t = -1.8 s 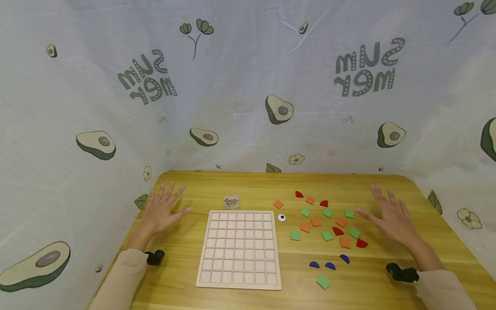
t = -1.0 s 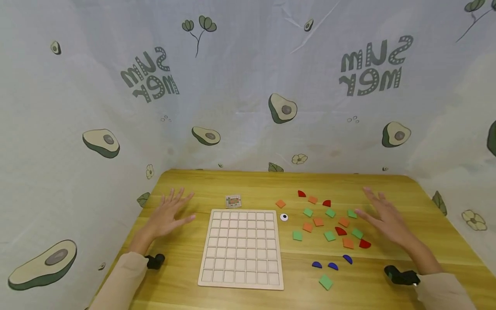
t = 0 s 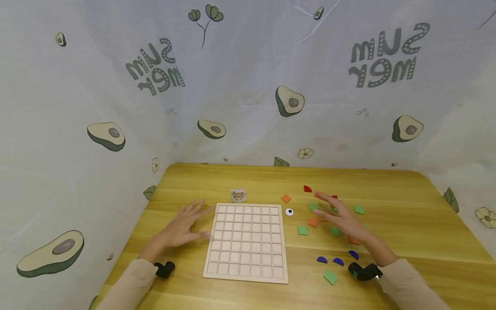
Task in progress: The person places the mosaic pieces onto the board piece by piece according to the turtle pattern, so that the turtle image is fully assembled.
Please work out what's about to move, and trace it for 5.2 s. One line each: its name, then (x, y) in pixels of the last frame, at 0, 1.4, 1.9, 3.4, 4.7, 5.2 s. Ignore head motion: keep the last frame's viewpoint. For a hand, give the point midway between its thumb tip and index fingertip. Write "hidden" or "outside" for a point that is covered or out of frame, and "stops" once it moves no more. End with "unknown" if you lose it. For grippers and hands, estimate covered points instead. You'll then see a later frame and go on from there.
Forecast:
white round eye piece: (289, 212) (289, 212) (290, 211) (288, 208) (231, 210) (220, 215)
right hand: (326, 203) (299, 213) (298, 214) (297, 210) (239, 213) (227, 217)

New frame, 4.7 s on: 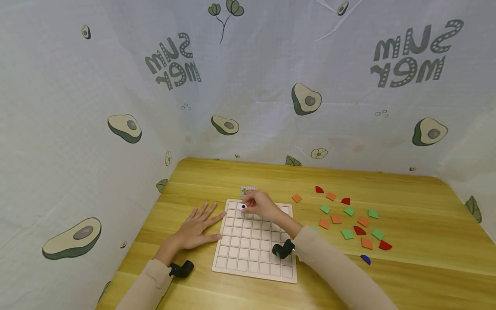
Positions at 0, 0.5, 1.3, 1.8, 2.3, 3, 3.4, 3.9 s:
white round eye piece: (243, 207) (231, 211) stops
right hand: (250, 210) (238, 214) (238, 214) (238, 214) (247, 206) (288, 184) (311, 179) (326, 182)

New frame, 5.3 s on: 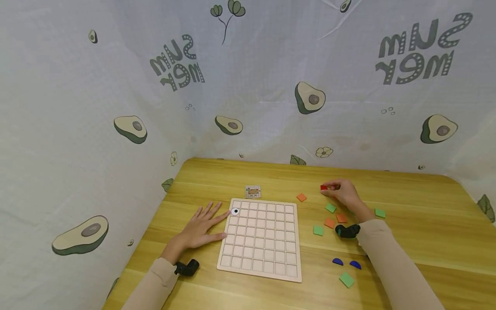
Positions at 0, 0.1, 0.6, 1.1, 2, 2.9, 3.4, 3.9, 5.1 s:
red quarter-circle piece: (324, 188) (324, 188) (324, 188) (320, 185) (285, 194) (252, 205) (245, 210) stops
right hand: (333, 190) (333, 190) (333, 190) (330, 189) (294, 197) (259, 209) (251, 213) stops

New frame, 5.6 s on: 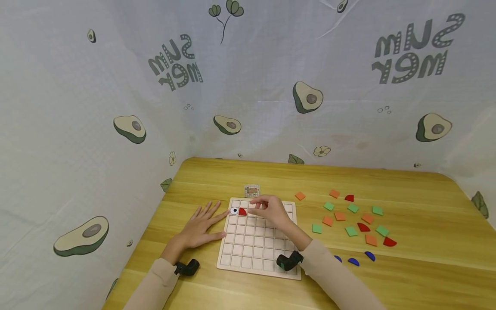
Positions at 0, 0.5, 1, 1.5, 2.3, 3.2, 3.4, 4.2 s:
green square piece: (317, 228) (317, 228) (317, 228) (317, 228) (317, 228) (316, 227) (315, 223) (288, 212)
right hand: (258, 209) (278, 212) (308, 220) (326, 227) (328, 231) (328, 230) (326, 227) (299, 216)

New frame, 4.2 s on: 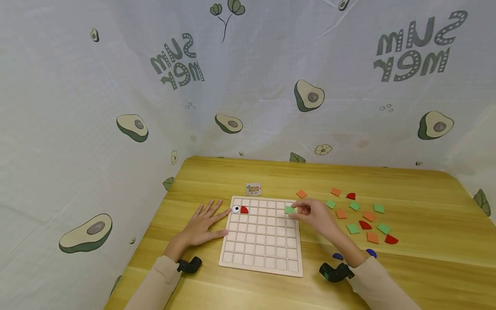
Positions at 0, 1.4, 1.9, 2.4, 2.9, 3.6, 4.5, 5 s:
green square piece: (290, 210) (237, 216) stops
right hand: (301, 214) (246, 219) (244, 219) (243, 219) (243, 219) (253, 213) (303, 200) (330, 198)

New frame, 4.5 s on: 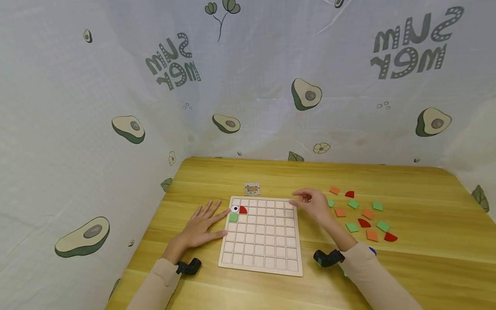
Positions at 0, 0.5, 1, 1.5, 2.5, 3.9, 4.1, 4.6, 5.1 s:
green square piece: (331, 202) (331, 202) (331, 202) (330, 203) (330, 199) (274, 203) (263, 207) (246, 214) (242, 217)
right hand: (302, 199) (329, 196) (339, 201) (340, 205) (341, 202) (284, 206) (273, 210) (255, 217) (251, 220)

